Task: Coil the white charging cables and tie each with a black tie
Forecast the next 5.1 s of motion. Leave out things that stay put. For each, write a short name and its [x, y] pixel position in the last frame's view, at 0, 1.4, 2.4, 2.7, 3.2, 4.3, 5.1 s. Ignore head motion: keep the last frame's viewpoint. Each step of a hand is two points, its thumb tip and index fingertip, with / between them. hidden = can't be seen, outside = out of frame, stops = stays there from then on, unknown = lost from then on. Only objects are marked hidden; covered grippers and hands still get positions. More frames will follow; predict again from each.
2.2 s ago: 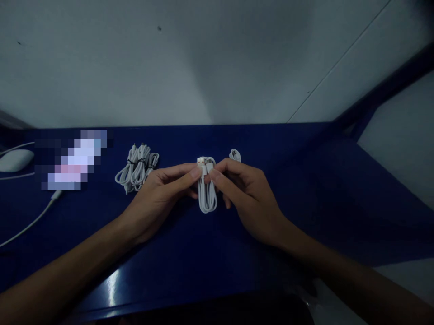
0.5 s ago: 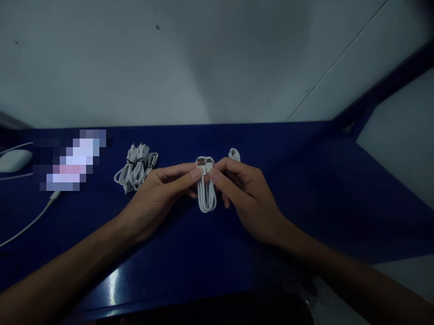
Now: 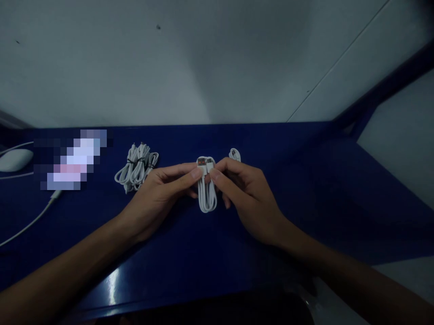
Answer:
left hand: [202, 171]/[213, 171] [199, 169]/[212, 169] [201, 168]/[212, 174] [204, 172]/[210, 169] [205, 175]/[211, 170] [208, 174]/[207, 178] [205, 175]/[205, 182]
right hand: [207, 172]/[208, 190] [205, 171]/[203, 185] [205, 170]/[206, 189] [201, 177]/[208, 199] [202, 175]/[209, 198] [201, 177]/[208, 195] [206, 175]/[211, 200]

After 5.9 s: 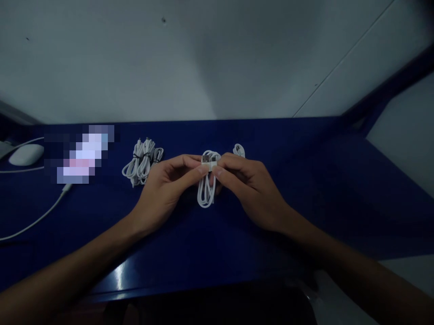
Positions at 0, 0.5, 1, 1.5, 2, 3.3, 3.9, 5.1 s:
white USB charging cable: [207, 180] [210, 179] [210, 180] [212, 179] [210, 180] [208, 178] [219, 180] [205, 178]
left hand: [210, 168]/[211, 174] [212, 167]/[211, 175] [212, 167]/[212, 175] [213, 169]/[212, 173] [214, 167]/[212, 176] [213, 166]/[214, 166] [222, 191]/[225, 168] [202, 171]/[205, 162]
right hand: [213, 169]/[221, 190] [214, 168]/[221, 190] [215, 168]/[222, 191] [214, 169]/[217, 189] [213, 170]/[218, 191] [209, 168]/[211, 189] [210, 168]/[217, 183] [219, 150]/[216, 174]

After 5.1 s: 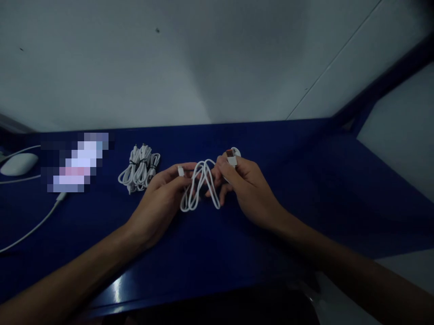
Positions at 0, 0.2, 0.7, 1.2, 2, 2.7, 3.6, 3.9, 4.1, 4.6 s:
white USB charging cable: [201, 183] [200, 177] [204, 179] [205, 174] [203, 167] [210, 171] [211, 172] [211, 169] [211, 172] [212, 173]
left hand: [199, 176]/[201, 167] [192, 171]/[197, 159] [193, 162]/[206, 166] [189, 159]/[196, 167] [173, 157]/[185, 159] [185, 159]/[197, 164] [186, 163]/[197, 168] [182, 161]/[193, 167] [185, 163]/[195, 167] [192, 161]/[205, 163]
right hand: [215, 155]/[212, 179] [220, 151]/[210, 160] [215, 155]/[209, 167] [222, 149]/[216, 161] [227, 150]/[222, 165] [232, 149]/[219, 163] [237, 149]/[223, 160] [240, 146]/[225, 158] [235, 151]/[221, 164] [234, 152]/[218, 166]

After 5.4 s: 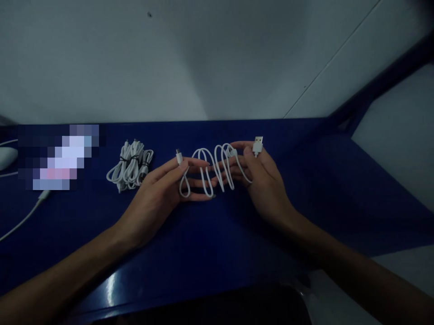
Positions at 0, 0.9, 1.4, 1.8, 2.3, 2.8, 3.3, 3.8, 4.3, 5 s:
white USB charging cable: [214, 170] [208, 177] [206, 177] [201, 176] [202, 182] stops
left hand: [191, 160]/[208, 166] [199, 166]/[205, 173] [198, 167]/[207, 173] [194, 165]/[207, 173] [200, 170]/[209, 173] [201, 171]/[210, 171] [201, 171]/[210, 172] [198, 166]/[209, 168] [196, 168]/[217, 172] [196, 169]/[217, 172]
right hand: [243, 142]/[232, 147] [224, 152]/[211, 187] [225, 150]/[208, 184] [211, 171]/[197, 178] [210, 169]/[199, 186] [212, 167]/[200, 187] [211, 168]/[203, 190] [210, 167]/[199, 188] [211, 167]/[200, 186] [210, 164]/[198, 183]

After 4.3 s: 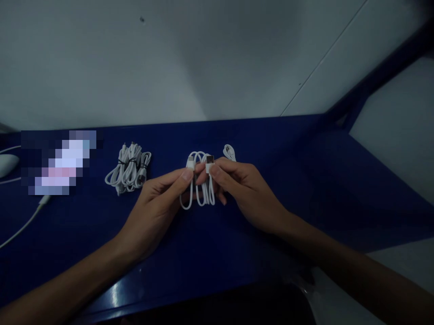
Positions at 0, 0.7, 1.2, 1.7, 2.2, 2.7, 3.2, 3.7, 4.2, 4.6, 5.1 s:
white USB charging cable: [199, 181] [199, 182] [200, 182] [202, 185] [204, 184] [200, 189] stops
left hand: [192, 170]/[213, 172] [192, 171]/[213, 172] [191, 170]/[211, 171] [194, 170]/[211, 170] [210, 188]/[209, 178] [202, 179]/[202, 179] [200, 179]/[203, 182] [200, 177]/[207, 179] [199, 177]/[207, 178] [198, 177]/[204, 181] [199, 176]/[207, 179]
right hand: [206, 168]/[196, 187] [205, 165]/[195, 184] [206, 164]/[195, 184] [200, 179]/[208, 188] [197, 188]/[218, 193] [197, 182]/[205, 197] [196, 182]/[207, 199] [197, 180]/[206, 199] [194, 181]/[208, 199] [194, 181]/[209, 199] [194, 183]/[206, 199]

